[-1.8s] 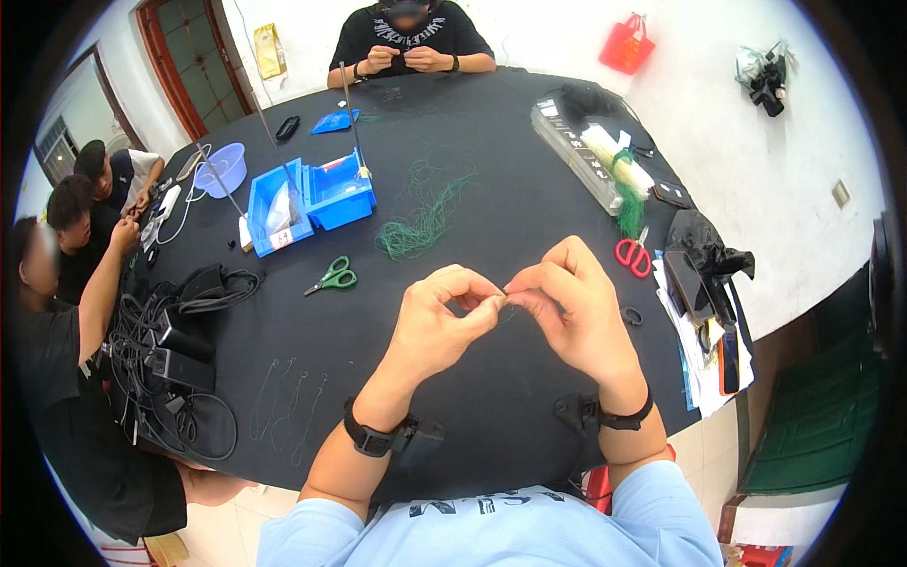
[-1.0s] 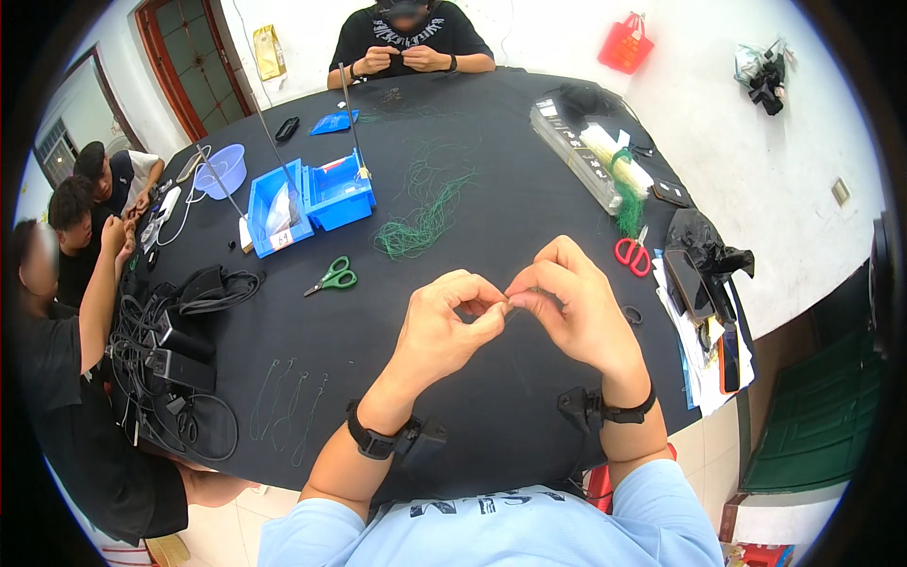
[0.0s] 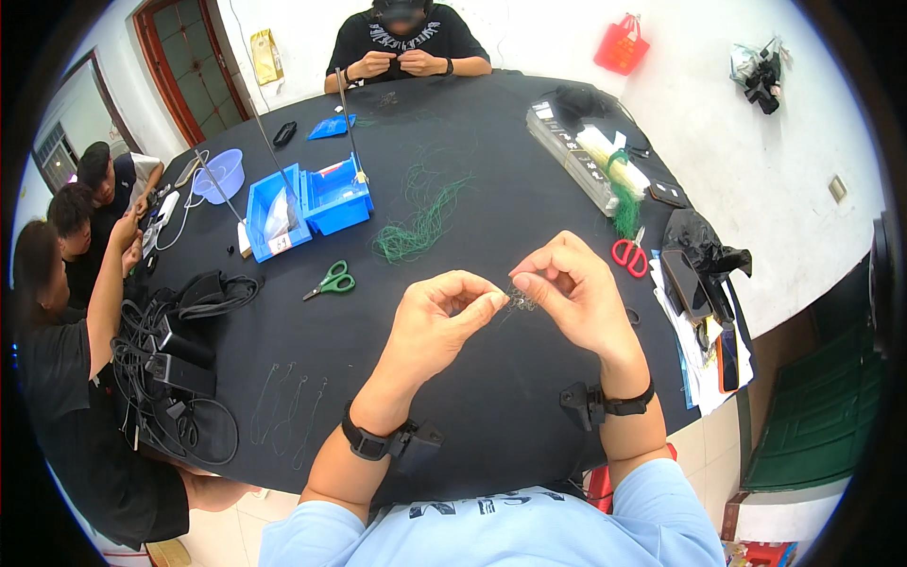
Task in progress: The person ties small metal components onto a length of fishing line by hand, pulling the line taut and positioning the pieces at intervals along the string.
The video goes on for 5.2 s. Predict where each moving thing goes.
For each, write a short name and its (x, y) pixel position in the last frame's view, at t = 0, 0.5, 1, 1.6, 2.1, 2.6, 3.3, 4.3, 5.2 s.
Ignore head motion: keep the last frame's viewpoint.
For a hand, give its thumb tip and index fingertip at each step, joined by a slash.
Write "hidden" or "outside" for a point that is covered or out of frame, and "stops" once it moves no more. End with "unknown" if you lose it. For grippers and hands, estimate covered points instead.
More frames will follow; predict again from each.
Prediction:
right hand: (520, 288)/(523, 281) (519, 299)/(521, 286) (520, 297)/(518, 279) (517, 305)/(518, 293) (520, 295)/(520, 279) (515, 301)/(517, 293) (511, 318)/(516, 307) (510, 300)/(515, 291) (508, 313)/(512, 305)

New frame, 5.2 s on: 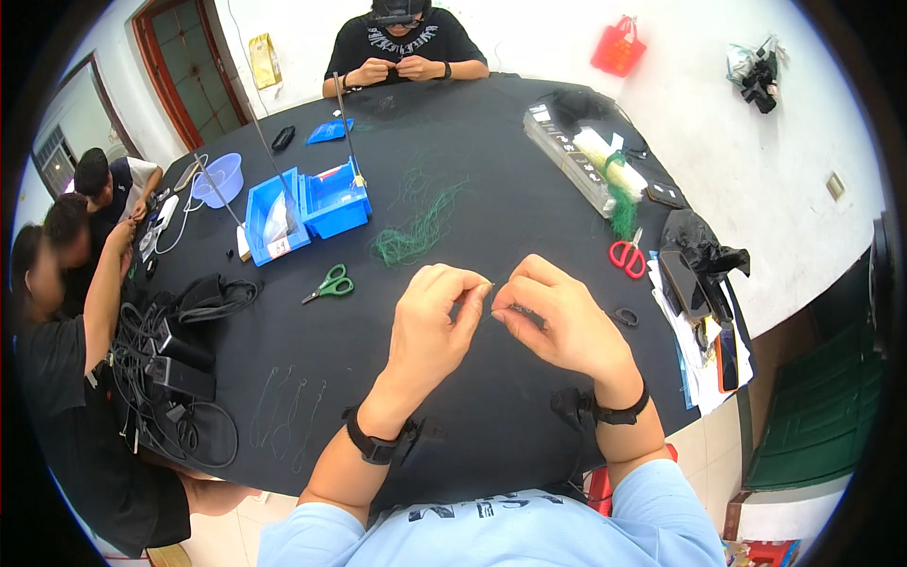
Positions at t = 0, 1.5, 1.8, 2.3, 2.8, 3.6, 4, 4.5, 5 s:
strand of green fishing line: (493, 291) (515, 302) (497, 295) (494, 298) (503, 297) (445, 270) (448, 268) (491, 284) (499, 289)
left hand: (483, 290)/(482, 287) (505, 309)/(501, 307) (488, 294)/(484, 296) (482, 294)/(483, 292) (490, 298)/(489, 297) (402, 245)/(412, 242) (421, 254)/(428, 252) (486, 291)/(492, 282) (493, 294)/(499, 283)
right hand: (507, 314)/(510, 306) (521, 293)/(526, 285) (506, 303)/(511, 296) (508, 319)/(511, 313) (512, 297)/(518, 293) (485, 322)/(480, 321) (494, 316)/(484, 311) (494, 287)/(497, 275) (504, 282)/(510, 278)

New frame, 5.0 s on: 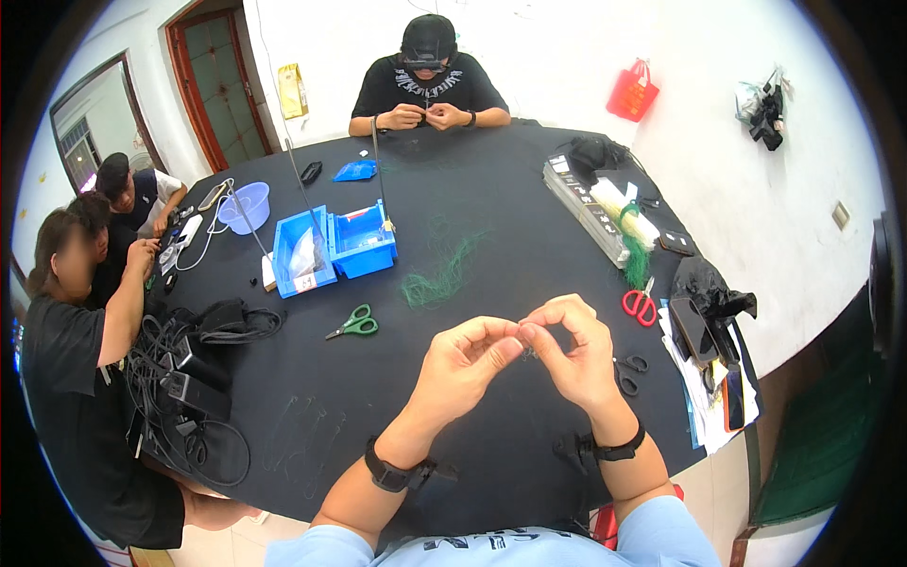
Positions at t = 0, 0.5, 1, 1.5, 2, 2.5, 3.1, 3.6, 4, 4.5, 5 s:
strand of green fishing line: (522, 337) (521, 339) (525, 344) (558, 322) (591, 316) (598, 322) (598, 325) (591, 318) (522, 335) (506, 342) (511, 338)
left hand: (516, 342)/(522, 332) (515, 339)/(518, 338) (517, 344)/(519, 343) (513, 344)/(515, 345) (515, 352)/(517, 351) (510, 348)/(510, 350) (503, 346)/(503, 346) (499, 339)/(500, 340) (493, 336)/(497, 336) (497, 339)/(498, 338) (505, 336)/(508, 340)
right hand: (526, 331)/(532, 327) (526, 341)/(529, 333) (529, 342)/(534, 339) (605, 293)/(609, 296) (690, 262)/(685, 264) (733, 265)/(723, 271) (751, 273)/(743, 274) (734, 271)/(728, 278) (740, 270)/(729, 270) (512, 348)/(509, 333) (525, 342)/(523, 332)

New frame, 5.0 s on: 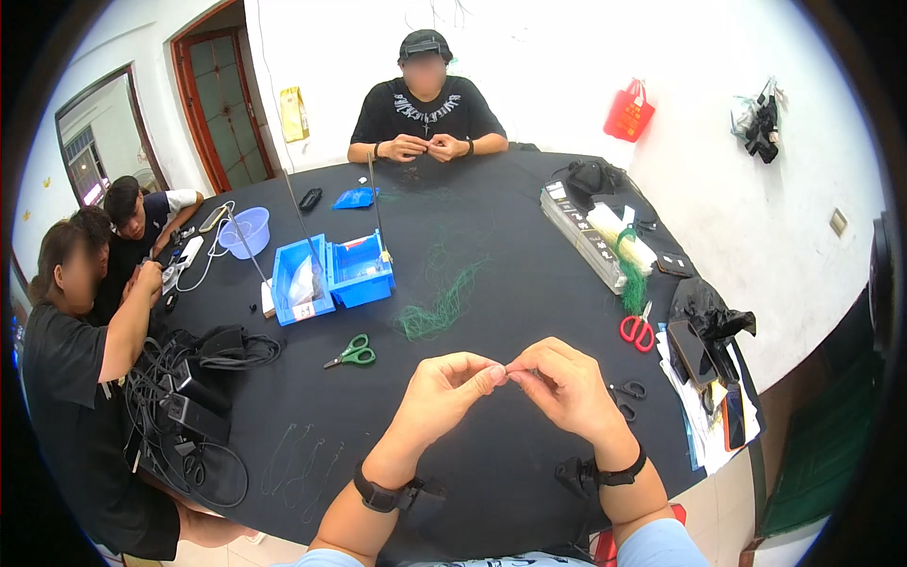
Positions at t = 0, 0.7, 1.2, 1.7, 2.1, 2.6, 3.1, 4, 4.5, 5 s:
left hand: (500, 370)/(504, 373) (499, 378)/(501, 379) (493, 380)/(494, 376) (501, 382)/(502, 380) (501, 384)/(501, 382) (500, 377)/(501, 372) (505, 381)/(493, 368) (505, 382)/(484, 372) (503, 384)/(481, 379) (506, 375)/(489, 364)
right hand: (520, 376)/(518, 366) (522, 384)/(519, 376) (524, 385)/(525, 379) (523, 386)/(521, 378) (524, 388)/(520, 380) (526, 385)/(526, 375) (521, 383)/(524, 374) (524, 385)/(523, 374) (521, 388)/(521, 374) (527, 379)/(535, 371)

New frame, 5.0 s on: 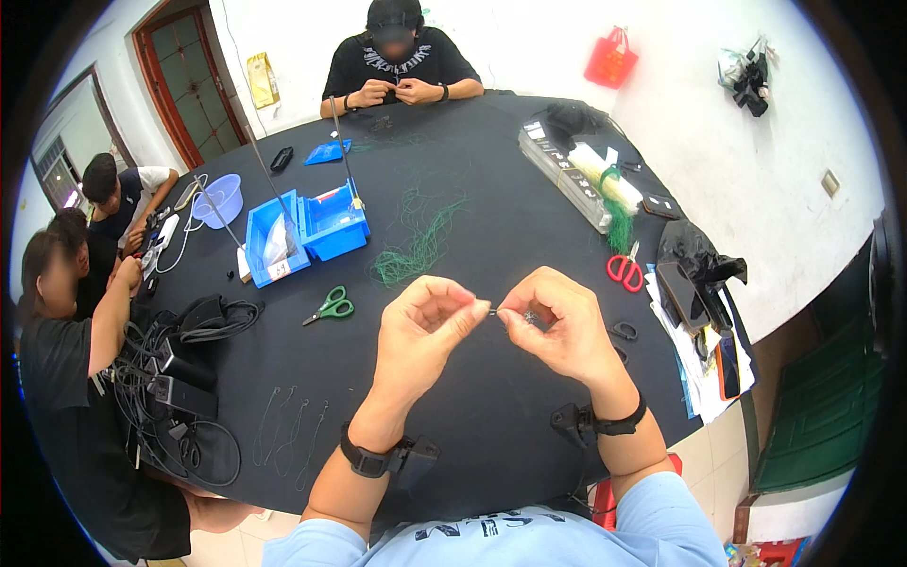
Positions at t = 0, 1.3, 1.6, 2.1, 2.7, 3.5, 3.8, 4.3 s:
strand of green fishing line: (492, 310) (448, 303) (455, 310) (458, 313) (490, 367) (490, 369) (492, 364) (495, 362)
small metal swivel: hidden hidden hidden (498, 320) (481, 297) (494, 321) (498, 309) (493, 326)
left hand: (485, 315)/(466, 303) (406, 281)/(409, 276) (420, 286)/(419, 281) (434, 286)/(435, 281) (472, 295)/(473, 290) (485, 326)/(464, 296) (483, 328)/(469, 296) (480, 324)/(472, 296)
right hand: (509, 319)/(516, 310) (525, 318)/(528, 312) (509, 332)/(513, 326) (508, 322)/(512, 321) (482, 309)/(485, 307) (499, 319)/(496, 320) (505, 304)/(508, 305) (505, 325)/(507, 320)

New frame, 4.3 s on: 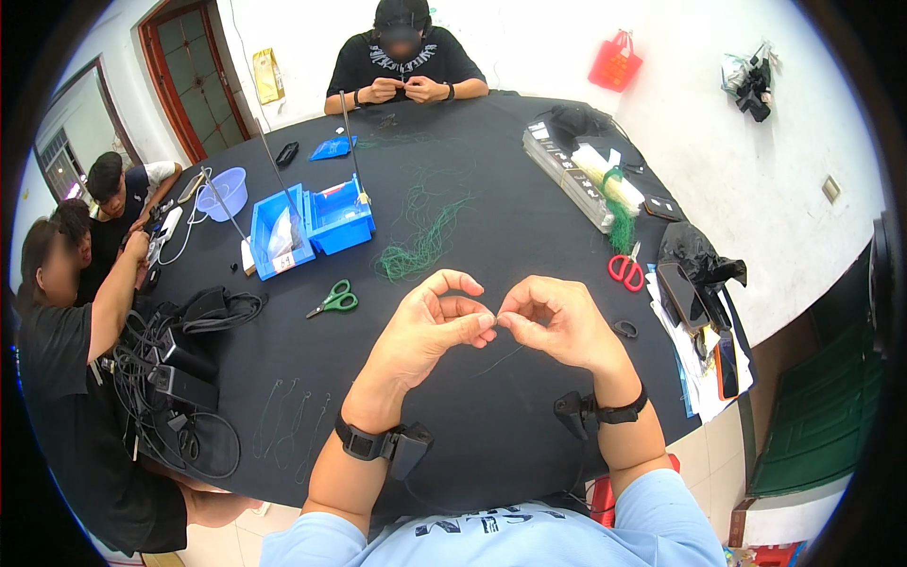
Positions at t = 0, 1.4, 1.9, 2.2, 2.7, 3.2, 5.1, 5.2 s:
small metal swivel: (497, 319) (504, 322) (509, 316) (516, 323) (528, 336) (539, 347) (533, 330) (533, 330)
left hand: (485, 316)/(477, 289) (498, 320)/(494, 325) (498, 317)/(503, 318) (491, 304)/(490, 309) (500, 312)/(498, 315) (525, 344)/(523, 345) (526, 330)/(523, 329) (527, 332)/(524, 330)
right hand: (509, 318)/(511, 313) (517, 329)/(522, 319) (519, 319)/(524, 307) (572, 310)/(573, 300) (564, 404)/(568, 398) (558, 353)/(564, 342) (544, 327)/(540, 327) (544, 327)/(541, 327)

